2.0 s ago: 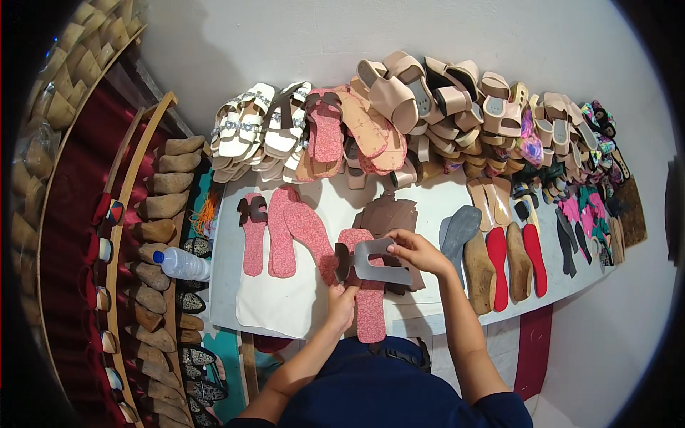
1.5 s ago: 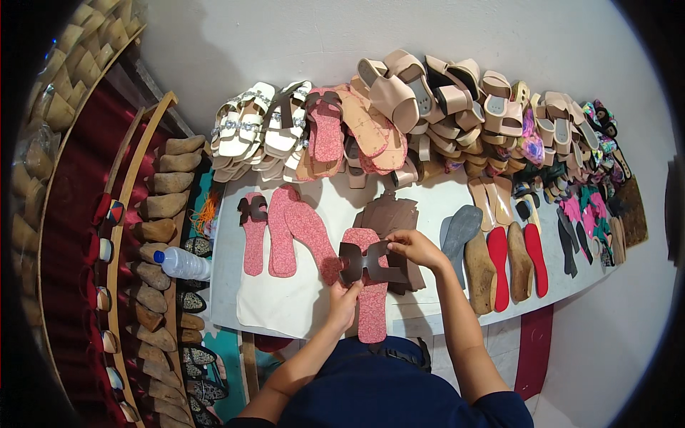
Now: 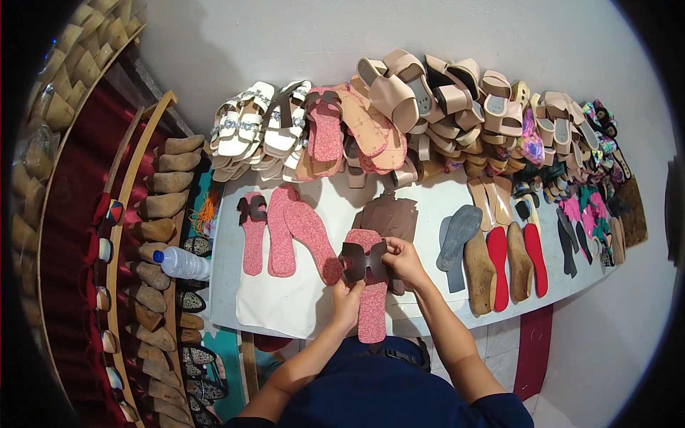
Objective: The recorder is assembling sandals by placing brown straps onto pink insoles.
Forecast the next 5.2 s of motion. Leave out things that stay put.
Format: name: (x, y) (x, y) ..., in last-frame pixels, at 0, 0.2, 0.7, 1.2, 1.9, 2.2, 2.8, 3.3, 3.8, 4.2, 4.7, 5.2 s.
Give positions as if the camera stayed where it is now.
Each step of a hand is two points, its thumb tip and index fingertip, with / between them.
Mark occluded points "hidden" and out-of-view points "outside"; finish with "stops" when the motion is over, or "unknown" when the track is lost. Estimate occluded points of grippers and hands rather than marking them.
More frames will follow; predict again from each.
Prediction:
pink speckled insole: (370, 287) (372, 288) (370, 286) (368, 282) (371, 276) (371, 277) (372, 274) (374, 271) (369, 273) (371, 273) (365, 272) (371, 269)
brown H-shaped strap: (365, 262) (367, 264) (365, 260) (363, 255) (365, 250) (365, 250) (364, 250) (372, 244) (373, 245) (373, 242) (366, 249) (373, 243)
left hand: (363, 280)/(362, 271) (364, 281)/(362, 273) (363, 279)/(360, 270) (362, 276)/(356, 266) (365, 270)/(360, 263) (363, 270)/(359, 264) (364, 272)/(358, 262) (367, 266)/(365, 258) (363, 273)/(347, 245) (351, 280)/(357, 256) (340, 273)/(343, 248) (359, 271)/(361, 258)
right hand: (382, 258)/(374, 244) (385, 261)/(378, 247) (386, 256)/(383, 247) (391, 277)/(396, 256) (394, 256)/(392, 246) (391, 258)/(385, 252) (385, 264)/(381, 251) (387, 260)/(383, 253) (385, 264)/(382, 261) (386, 263)/(382, 260) (379, 264)/(375, 261) (385, 261)/(381, 258)

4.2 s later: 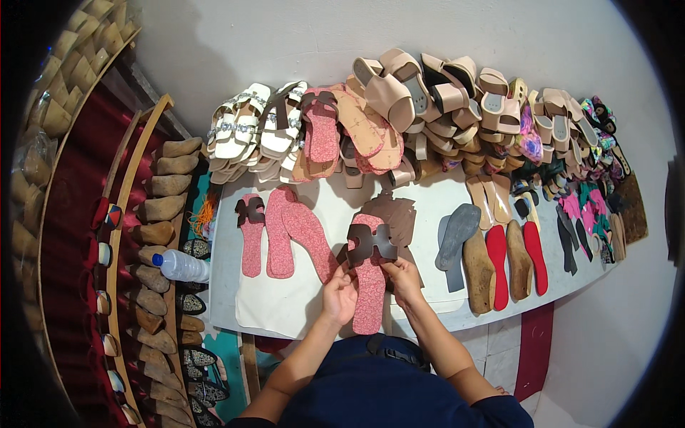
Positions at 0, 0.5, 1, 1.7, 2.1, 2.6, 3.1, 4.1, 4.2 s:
brown H-shaped strap: (371, 243) (365, 250) (371, 244) (360, 261) (362, 259) (369, 257) (361, 251) (371, 251) (370, 252)
left hand: (350, 281)/(356, 256) (339, 274)/(342, 249) (358, 272)/(360, 259) (356, 287)/(344, 268) (359, 285)/(349, 266) (362, 282)/(355, 265) stops
right hand: (384, 264)/(380, 260) (378, 264)/(374, 262) (383, 261)/(380, 258) (381, 271)/(378, 264) (377, 284)/(365, 258) (386, 277)/(385, 246) (387, 268)/(391, 256) (385, 261)/(383, 255) (384, 261)/(382, 256)

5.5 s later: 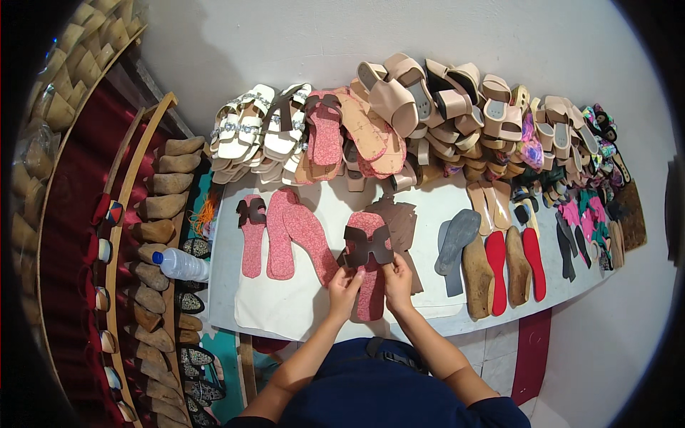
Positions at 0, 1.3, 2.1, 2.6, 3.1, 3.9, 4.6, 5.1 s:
pink speckled insole: (368, 269) (353, 259) (283, 248) (250, 247) (253, 244) (255, 239) stops
brown H-shaped strap: (367, 246) (352, 232) (275, 222) (245, 224) (251, 221) (253, 213) stops
pink speckled insole: (312, 241) (312, 241) (312, 241) (312, 241) (312, 241) (312, 241) (312, 233) (329, 250)
left hand: (360, 274)/(360, 263) (347, 269)/(348, 264) (283, 267)/(283, 261) (253, 267)/(254, 263) (254, 263)/(255, 258) (255, 256)/(252, 249) (310, 265)/(304, 251) (328, 260)/(325, 246)
right hand: (384, 257)/(382, 250) (364, 275)/(363, 266) (313, 262)/(307, 245) (279, 257)/(291, 230) (277, 254)/(279, 243) (267, 258)/(271, 250) (319, 257)/(329, 236) (355, 256)/(350, 239)

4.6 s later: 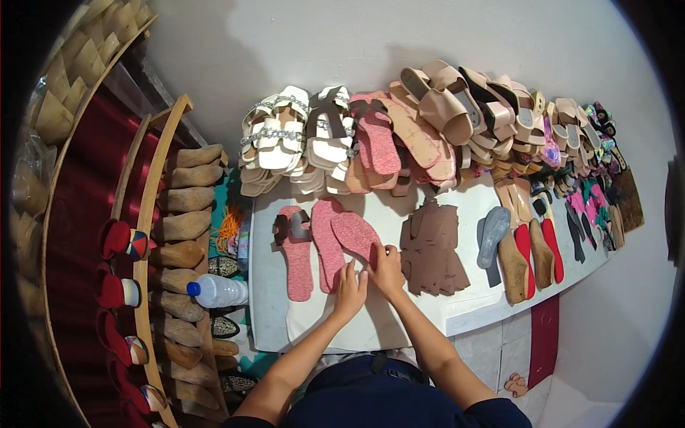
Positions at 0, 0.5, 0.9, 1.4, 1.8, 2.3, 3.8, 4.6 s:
pink speckled insole: (362, 242) (383, 257) (386, 258) (403, 252) (411, 253) (402, 259) (433, 273) (431, 266)
brown H-shaped strap: hidden (436, 238) (436, 242) (444, 227) (453, 225) (441, 240) (448, 229) (423, 250)
left hand: (364, 274)/(355, 261) (382, 267)/(375, 254) (385, 269)/(375, 256) (406, 264)/(391, 248) (415, 264)/(402, 249) (400, 267)/(396, 252) (410, 277)/(429, 266) (418, 270)/(437, 268)
right hand: (369, 266)/(378, 243) (410, 261)/(405, 245) (422, 243)/(414, 236) (461, 229)/(459, 222) (471, 222)/(463, 219) (458, 241)/(454, 240) (474, 228)/(472, 214) (457, 251)/(457, 242)

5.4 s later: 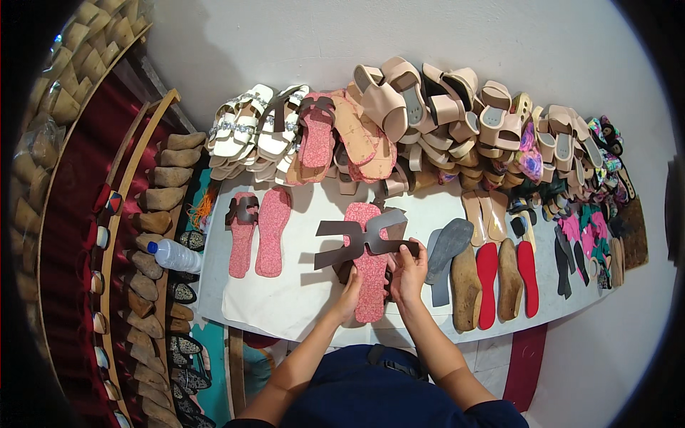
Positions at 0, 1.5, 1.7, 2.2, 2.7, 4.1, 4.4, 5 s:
pink speckled insole: (368, 263) (355, 267) (356, 267) (363, 267) stops
brown H-shaped strap: (364, 239) (350, 243) (352, 243) (358, 243) (358, 244) (352, 242) (357, 243) (359, 243)
left hand: (357, 270)/(367, 260) (339, 258)/(348, 251) (339, 259)/(350, 252) (348, 259)/(354, 250) (349, 260)/(354, 251) (343, 259)/(348, 248) (347, 258)/(350, 247) (348, 258)/(355, 252)
right hand: (405, 246)/(412, 239) (393, 254)/(398, 242) (385, 261)/(392, 241) (390, 260)/(391, 247) (387, 258)/(385, 248) (385, 264)/(383, 242) (383, 259)/(382, 245) (378, 266)/(376, 248)

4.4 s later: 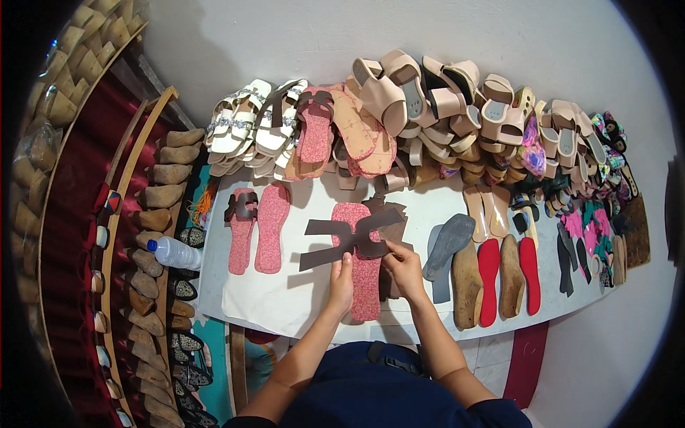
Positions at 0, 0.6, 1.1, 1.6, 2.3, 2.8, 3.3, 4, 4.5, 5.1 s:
brown H-shaped strap: (355, 239) (357, 239) (355, 239) (366, 242) (368, 246) (355, 239) (357, 234) (351, 233) stops
left hand: (345, 255)/(348, 243) (346, 254)/(353, 248) (346, 254)/(354, 248) (354, 259)/(358, 250) (356, 258)/(361, 248) (345, 254)/(348, 242) (348, 252)/(353, 245) (344, 252)/(348, 243) stops
right hand: (382, 255)/(380, 241) (377, 262)/(374, 244) (383, 262)/(382, 236) (405, 230)/(408, 220) (393, 235)/(386, 224) (377, 261)/(388, 229) (392, 250)/(390, 229) (384, 249)/(383, 236) stops

